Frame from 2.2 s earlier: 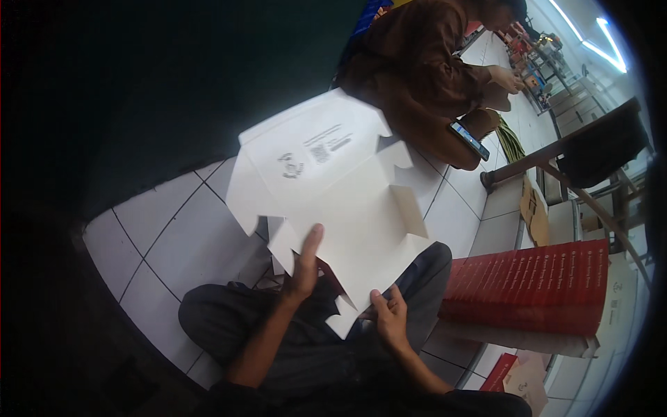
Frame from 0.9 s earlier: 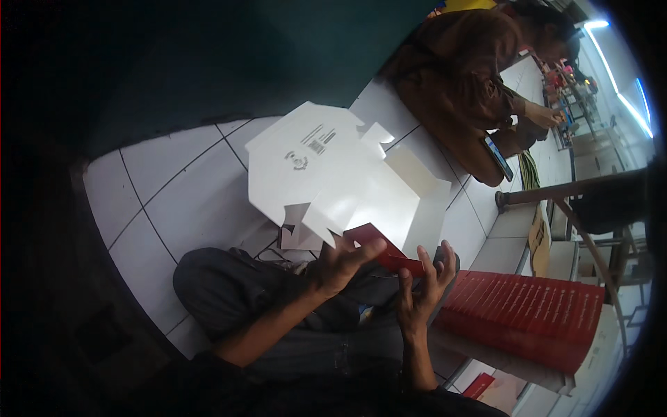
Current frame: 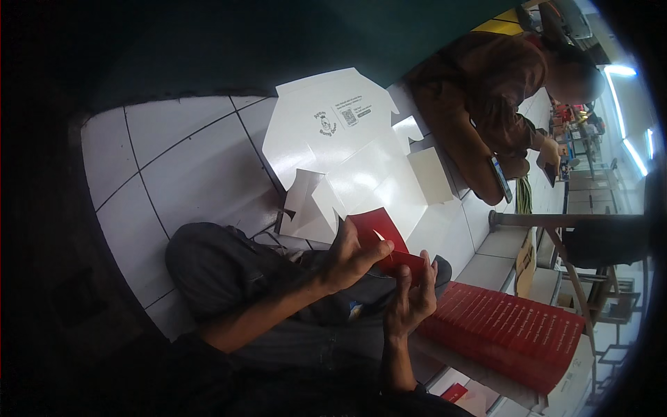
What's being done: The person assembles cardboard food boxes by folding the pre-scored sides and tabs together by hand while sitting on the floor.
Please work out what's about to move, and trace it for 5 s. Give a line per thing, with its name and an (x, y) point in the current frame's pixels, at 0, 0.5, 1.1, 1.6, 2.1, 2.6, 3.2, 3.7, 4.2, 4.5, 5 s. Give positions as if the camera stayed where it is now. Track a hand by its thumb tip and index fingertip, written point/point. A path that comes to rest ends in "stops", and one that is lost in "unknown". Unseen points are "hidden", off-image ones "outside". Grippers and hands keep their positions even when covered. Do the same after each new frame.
red and white cardboard food box: (360, 179) (377, 176) (421, 233) (386, 217) (403, 212) (406, 204) (401, 200) (388, 197) (399, 195) (375, 193) (402, 193)
left hand: (392, 245)/(393, 231) (391, 243)/(384, 212) (391, 292)/(407, 221) (366, 229)/(376, 196) (381, 251)/(350, 173) (370, 235)/(356, 173) (353, 227)/(340, 175) (309, 167)/(334, 165) (313, 169)/(326, 165) (309, 169)/(325, 166) (333, 175)/(327, 149)
right hand: (403, 268)/(421, 254) (398, 285)/(419, 257) (408, 272)/(406, 253) (383, 258)/(391, 232) (390, 234)/(396, 206) (401, 226)/(409, 214) (362, 239)/(373, 229) (347, 286)/(334, 266) (462, 251)/(461, 242) (404, 277)/(411, 262) (406, 275)/(416, 261)

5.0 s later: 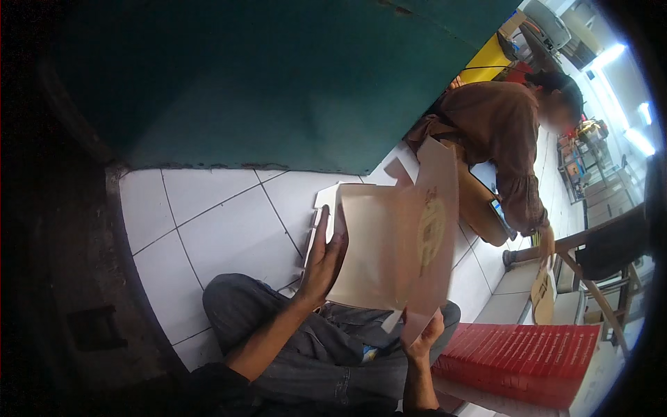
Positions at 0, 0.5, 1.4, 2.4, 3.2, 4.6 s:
red and white cardboard food box: (394, 245) (403, 235) (402, 238) (395, 232) (360, 253) (438, 273)
left hand: (337, 235)/(332, 215) (335, 245)/(343, 224) (370, 275)/(344, 240) (373, 278)/(346, 239) (329, 238)/(342, 233) (392, 308)/(393, 266)
right hand: (405, 313)/(412, 299) (406, 288)/(420, 275) (398, 284)/(411, 275) (383, 281)/(389, 270) (382, 309)/(386, 300) (422, 290)/(428, 276)

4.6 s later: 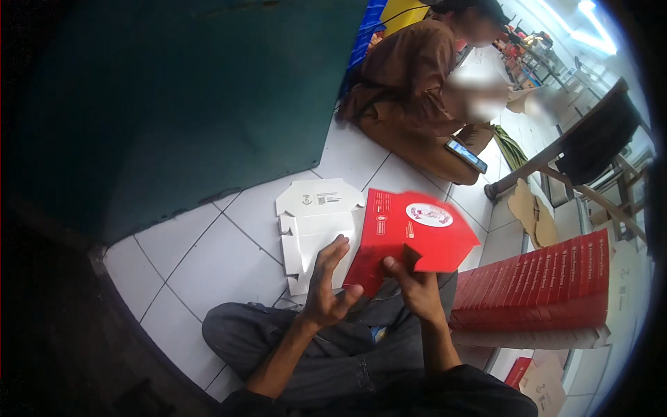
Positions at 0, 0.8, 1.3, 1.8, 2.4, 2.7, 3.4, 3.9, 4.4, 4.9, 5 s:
red and white cardboard food box: (401, 238) (376, 240) (375, 244) (368, 254) (372, 252) (376, 253) (363, 244) (375, 266) stops
left hand: (367, 287)/(350, 247) (351, 269)/(354, 258) (359, 277)/(340, 238) (358, 275)/(338, 235) (348, 269)/(328, 234) (347, 270)/(329, 232) (318, 259)/(305, 227) (319, 256)/(319, 234) (335, 255)/(327, 237) (341, 266)/(335, 245) (341, 265)/(337, 247)
right hand: (392, 260)/(394, 244) (363, 295)/(359, 276) (374, 258)/(369, 252) (375, 251)/(375, 239) (356, 268)/(366, 246) (361, 269)/(362, 251) (440, 241)/(442, 229) (429, 251)/(427, 228) (415, 262)/(423, 230) (416, 264)/(418, 236) (419, 264)/(417, 239)

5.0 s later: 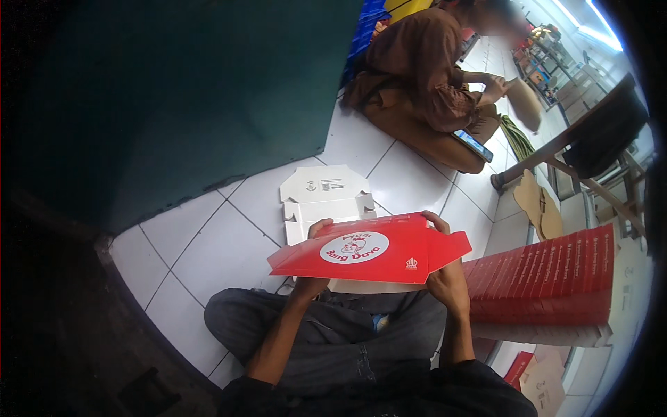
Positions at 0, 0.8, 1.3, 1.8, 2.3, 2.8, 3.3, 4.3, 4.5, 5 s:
red and white cardboard food box: (373, 253) (381, 257) outside (567, 392) (543, 386) (541, 389) (537, 395) (540, 376) stops
red and white cardboard food box: (327, 206) (327, 206) (327, 206) (327, 206) (327, 206) (327, 206) (327, 206) (327, 206) (327, 206) (332, 221)
left hand: (345, 251)/(341, 233) (337, 238)/(335, 222) (305, 230)/(305, 219) (288, 227)/(289, 219) (291, 230)/(293, 223) unknown
right hand: (423, 251)/(421, 226) (429, 255)/(434, 226) outside/(552, 407) (554, 409)/(554, 404) (541, 395)/(541, 399) (535, 380)/(538, 378) (520, 404)/(526, 401) (368, 247)/(382, 226) (363, 248)/(374, 225) (365, 237)/(368, 220)

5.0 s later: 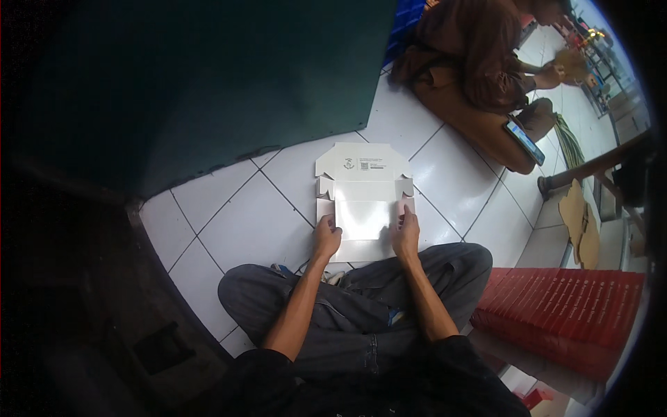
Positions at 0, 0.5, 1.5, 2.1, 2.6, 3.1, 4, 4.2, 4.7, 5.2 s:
red and white cardboard food box: (365, 202) (393, 193) (391, 220) (378, 229) (366, 228) (372, 164) (321, 199) (322, 194) (321, 195) (333, 190)
left hand: (338, 229)/(331, 217) (327, 237)/(335, 217) (345, 289)/(350, 272) (316, 277)/(328, 277) (316, 271)/(326, 262) (336, 209)/(361, 198) (311, 219)/(325, 212) (317, 223)/(332, 214) (316, 222)/(333, 219) (363, 246)/(363, 226)
right hand: (397, 224)/(403, 206) (472, 230)/(464, 211) (449, 270)/(438, 264) (441, 275)/(432, 274) (438, 279)/(430, 272) (427, 272)/(415, 262) (383, 280)/(408, 246) (381, 272)/(402, 244) (384, 263)/(402, 238) (378, 269)/(382, 238)

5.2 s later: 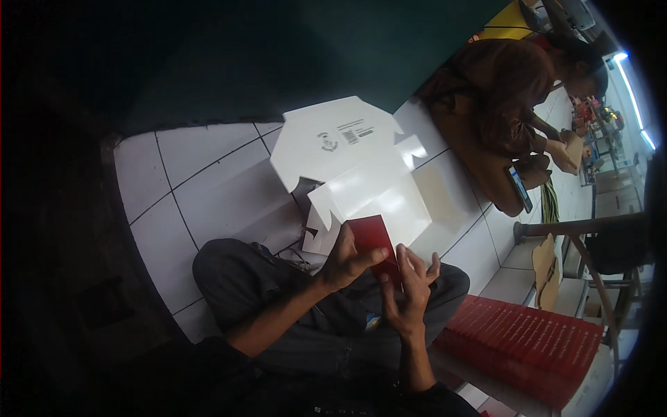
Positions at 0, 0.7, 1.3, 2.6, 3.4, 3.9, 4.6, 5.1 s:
red and white cardboard food box: (360, 182) (350, 178) (364, 183) (383, 201) (400, 213) (393, 218) (387, 206) (401, 193)
left hand: (384, 248)/(382, 227) (382, 240)/(377, 224) (378, 230)/(371, 202) (387, 268)/(392, 253) (391, 259)/(369, 208) (380, 253)/(354, 201) (362, 242)/(339, 198) (315, 183)/(353, 181)
right hand: (385, 274)/(401, 245) (399, 264)/(413, 250) (402, 281)/(416, 245) (403, 276)/(385, 242) (405, 243)/(405, 224) (400, 240)/(409, 231) (378, 247)/(387, 235) (381, 269)/(365, 253)

